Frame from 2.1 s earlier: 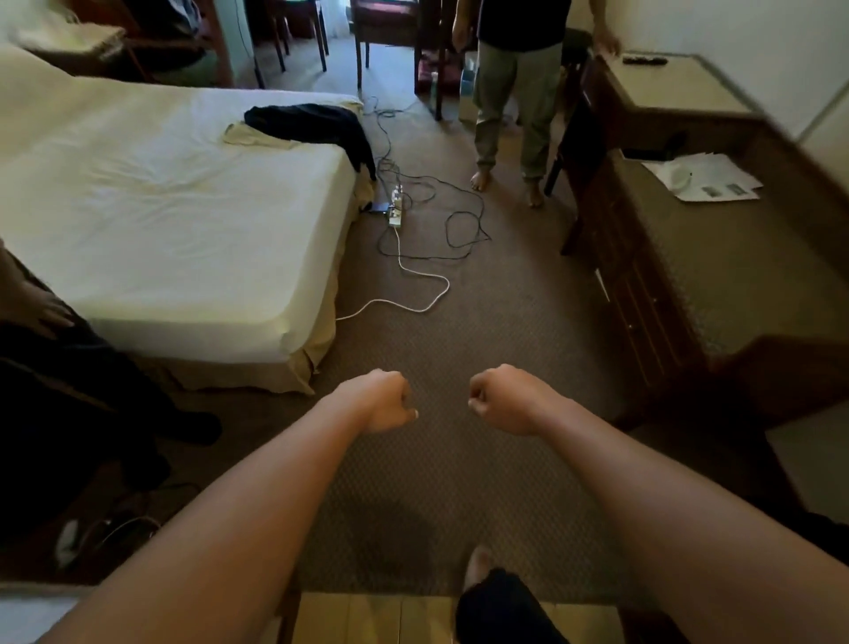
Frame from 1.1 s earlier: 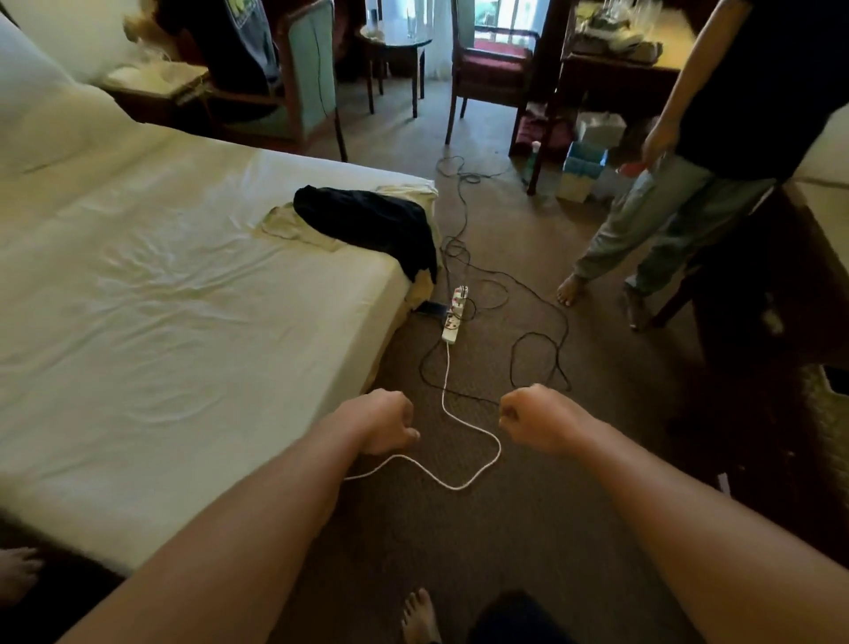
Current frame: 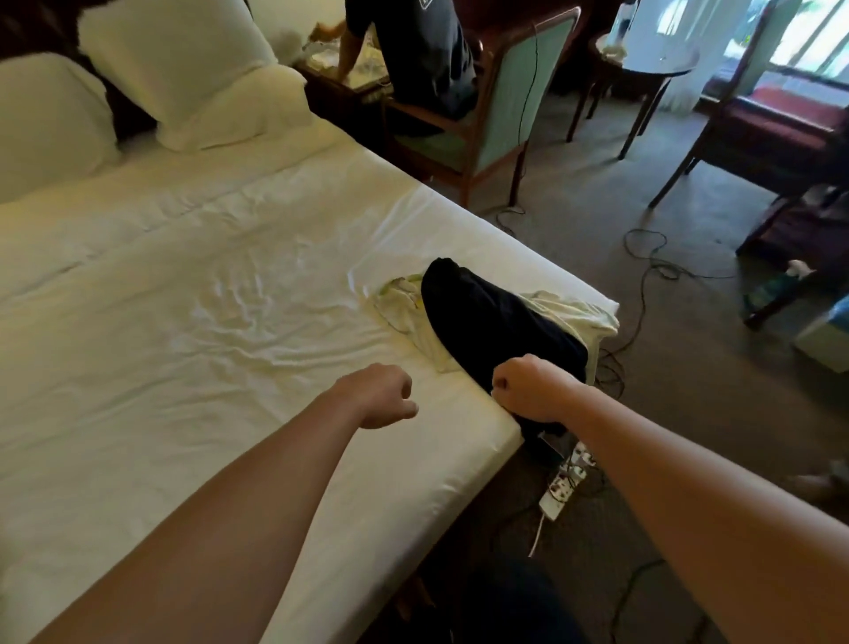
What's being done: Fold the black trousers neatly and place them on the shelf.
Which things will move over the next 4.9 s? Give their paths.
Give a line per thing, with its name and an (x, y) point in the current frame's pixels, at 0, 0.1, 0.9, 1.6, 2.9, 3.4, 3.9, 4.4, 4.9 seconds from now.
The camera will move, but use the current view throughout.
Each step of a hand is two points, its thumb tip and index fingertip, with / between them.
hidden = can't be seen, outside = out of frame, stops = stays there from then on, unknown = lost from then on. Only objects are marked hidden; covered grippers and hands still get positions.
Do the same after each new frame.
black long-sleeved sweatshirt: (494, 329) (494, 329) (479, 339) (485, 335) (190, 249) (142, 242) (199, 235) (89, 201) (93, 221)
left hand: (416, 407)/(403, 398) (413, 374)/(401, 367) (419, 285)/(414, 291) (405, 292)/(399, 297) outside/(87, 3) (95, 114)/(59, 99) outside/(22, 36) outside outside
right hand: (497, 389)/(503, 400) (494, 355)/(500, 363) (469, 273)/(470, 274) (475, 266)/(482, 263) (261, 164)/(270, 155) outside/(50, 24) (128, 103)/(127, 120) (173, 195)/(175, 158) (143, 177)/(149, 176)

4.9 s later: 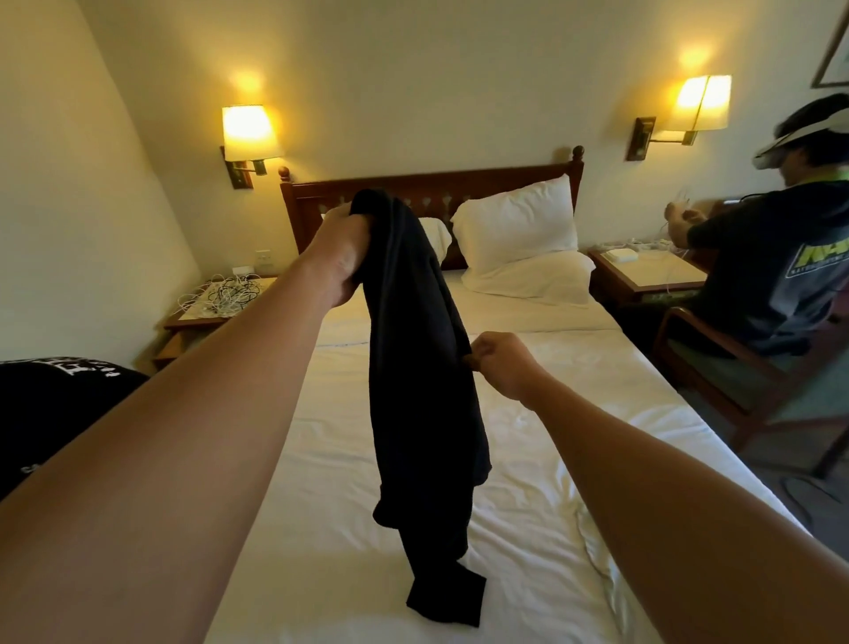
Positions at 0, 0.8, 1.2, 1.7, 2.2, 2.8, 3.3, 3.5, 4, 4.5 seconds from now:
black long-sleeved sweatshirt: (424, 392) (491, 411) (461, 404) (441, 422) (446, 446) (418, 258) (438, 392) (439, 513) (442, 544) (447, 549)
left hand: (387, 216)/(399, 210) (437, 315)/(415, 329) (414, 273)/(422, 290) (433, 281)/(422, 300) (354, 389)/(341, 387) (330, 198)/(333, 182) (348, 420)/(346, 411) (358, 623)/(354, 607) outside/(422, 635) outside
right hand: (466, 361)/(470, 362) (432, 278)/(432, 279) (455, 271)/(460, 272) (516, 374)/(516, 372) (578, 400)/(566, 403) (521, 234)/(515, 237) (524, 433)/(518, 418) (555, 609)/(546, 586) outside/(571, 634) (579, 640)/outside

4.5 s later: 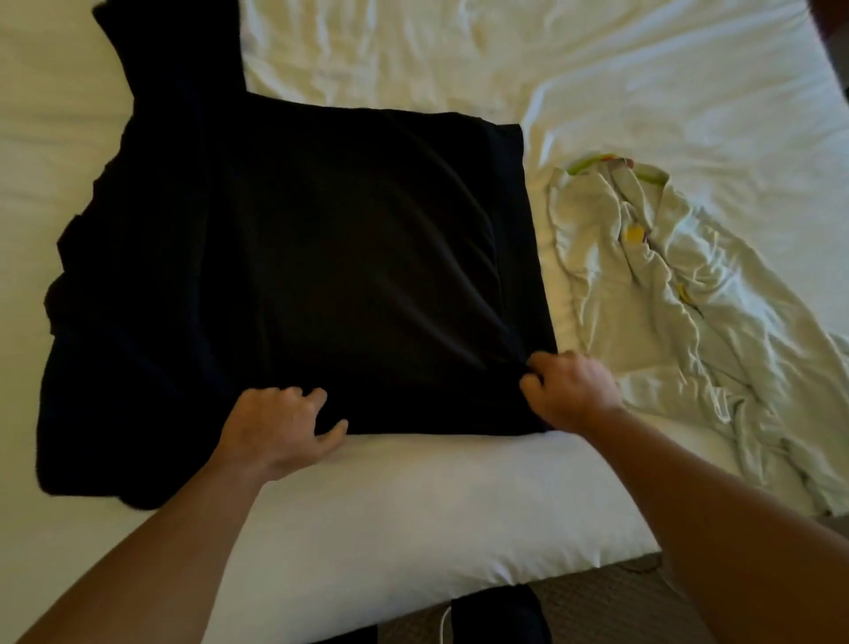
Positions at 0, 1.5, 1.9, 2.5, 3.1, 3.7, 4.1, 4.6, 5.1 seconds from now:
black long-sleeved sweatshirt: (318, 272) (308, 251) (300, 272) (300, 296) (268, 315) (258, 339) (245, 345) (253, 375) (229, 400)
left hand: (346, 423)/(313, 412) (412, 278)/(386, 243) (442, 412)/(406, 368) (131, 461)/(113, 432) (113, 459)/(74, 425) (114, 440)/(103, 469) (113, 596)/(115, 635) (117, 618)/(84, 632) outside
right hand: (531, 370)/(536, 367) (528, 247)/(532, 255) (564, 392)/(564, 398) (305, 461)/(302, 410) (288, 466)/(288, 414) (293, 465)/(293, 418) (279, 475)/(291, 419) (279, 486)/(291, 428) (282, 488)/(292, 431)

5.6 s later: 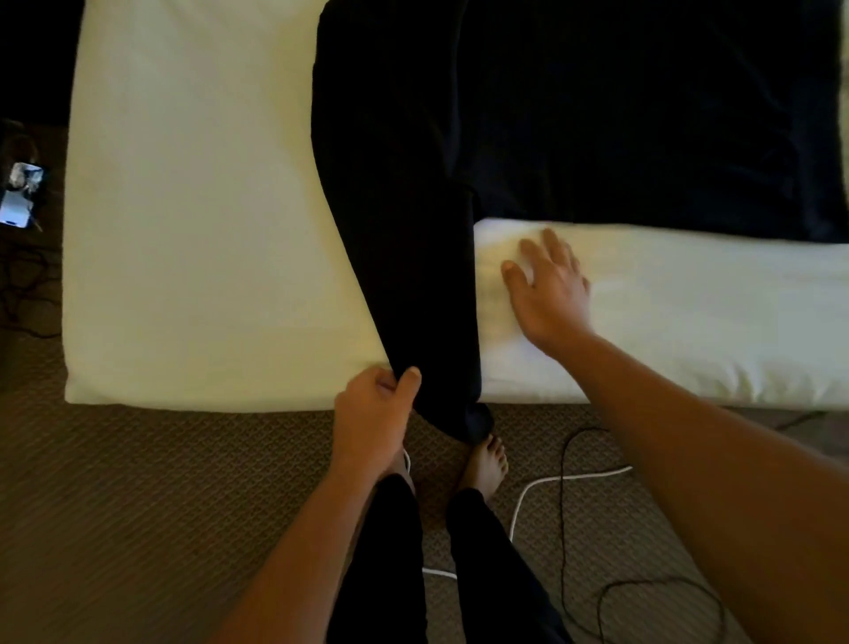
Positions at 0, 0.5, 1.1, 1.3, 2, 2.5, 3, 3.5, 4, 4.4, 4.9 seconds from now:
black long-sleeved sweatshirt: (570, 86) (586, 53) (571, 84) (571, 86) (577, 39) (543, 22) (500, 24) (488, 34) outside (544, 2) (555, 19)
left hand: (413, 369)/(402, 402) (353, 324)/(370, 332) (371, 349)/(368, 368) (360, 256)/(354, 299) (333, 136)/(333, 191) (335, 12)/(314, 43) (296, 27)/(305, 54) (282, 65)/(288, 83) (307, 105)/(296, 165) (343, 163)/(301, 142) (515, 224)/(519, 189)
right hand: (510, 263)/(525, 240) (452, 311)/(456, 318) (477, 424)/(496, 430) (468, 321)/(484, 354) (506, 188)/(515, 202) outside outside outside (374, 9)/outside (547, 169)/(542, 133) (741, 250)/(735, 221)

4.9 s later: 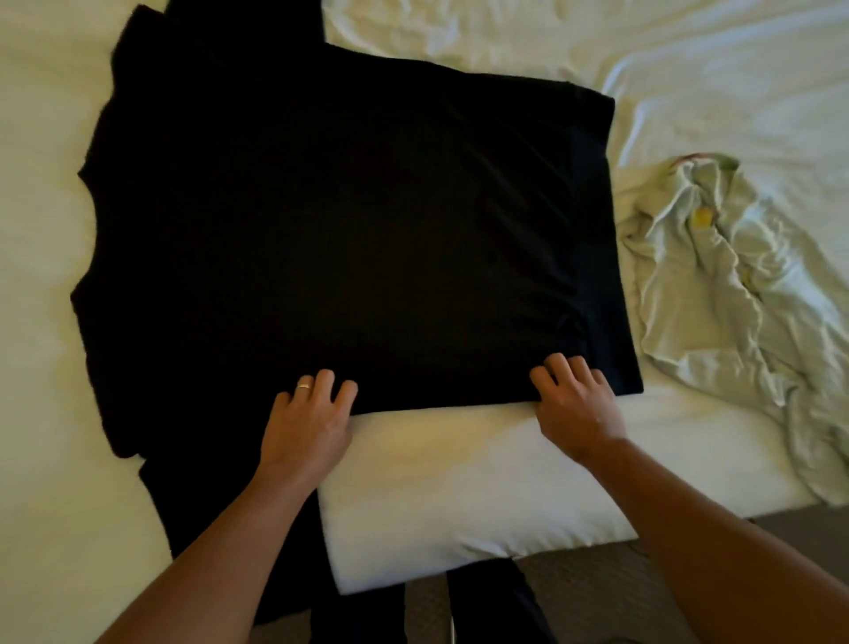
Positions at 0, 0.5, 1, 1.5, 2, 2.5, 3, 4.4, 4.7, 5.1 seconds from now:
black long-sleeved sweatshirt: (352, 232) (367, 233) (365, 213) (372, 185) (372, 173) (373, 172) (373, 175) (334, 187) (307, 164) (296, 181)
left hand: (345, 426)/(347, 386) (285, 454)/(301, 439) (300, 361)/(314, 371) (308, 247)/(320, 265) (316, 207)/(322, 222) (324, 208)/(313, 192) (407, 256)/(372, 208) (162, 223)/(149, 214) (160, 226)/(140, 210) (174, 224)/(149, 193)
right hand: (555, 411)/(546, 384) (572, 404)/(559, 380) (576, 338)/(560, 339) (574, 257)/(564, 259) (561, 212)/(557, 214) (566, 201)/(562, 200) (527, 267)/(538, 225) (271, 272)/(294, 277) (257, 155)/(281, 169) (225, 122)/(244, 123)

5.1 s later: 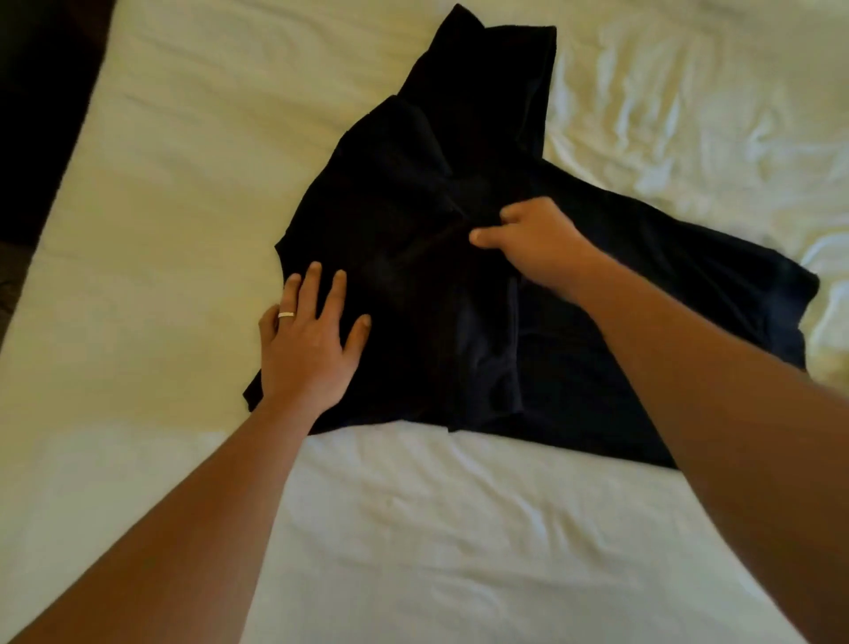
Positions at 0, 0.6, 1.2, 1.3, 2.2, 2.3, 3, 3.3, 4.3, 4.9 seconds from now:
black long-sleeved sweatshirt: (524, 312) (511, 310) (486, 298) (487, 298) (499, 294) (504, 297) (531, 301) (533, 308) (584, 310) (570, 307)
left hand: (362, 318)/(337, 275) (342, 314)/(317, 310) (306, 381)/(282, 377) (288, 379)/(273, 377) (386, 360)/(339, 311) (387, 360)/(340, 311) (384, 369)/(345, 328) (460, 372)/(444, 333) (507, 398)/(526, 344) (548, 431)/(537, 378)
right hand: (470, 238)/(497, 249) (404, 242)/(375, 215) (345, 278)/(348, 266) (348, 265)/(354, 254) (405, 254)/(379, 195) (405, 251)/(364, 190) (511, 341)/(510, 330) (522, 274)/(546, 262) (807, 392)/(802, 397) (812, 406)/(830, 397)

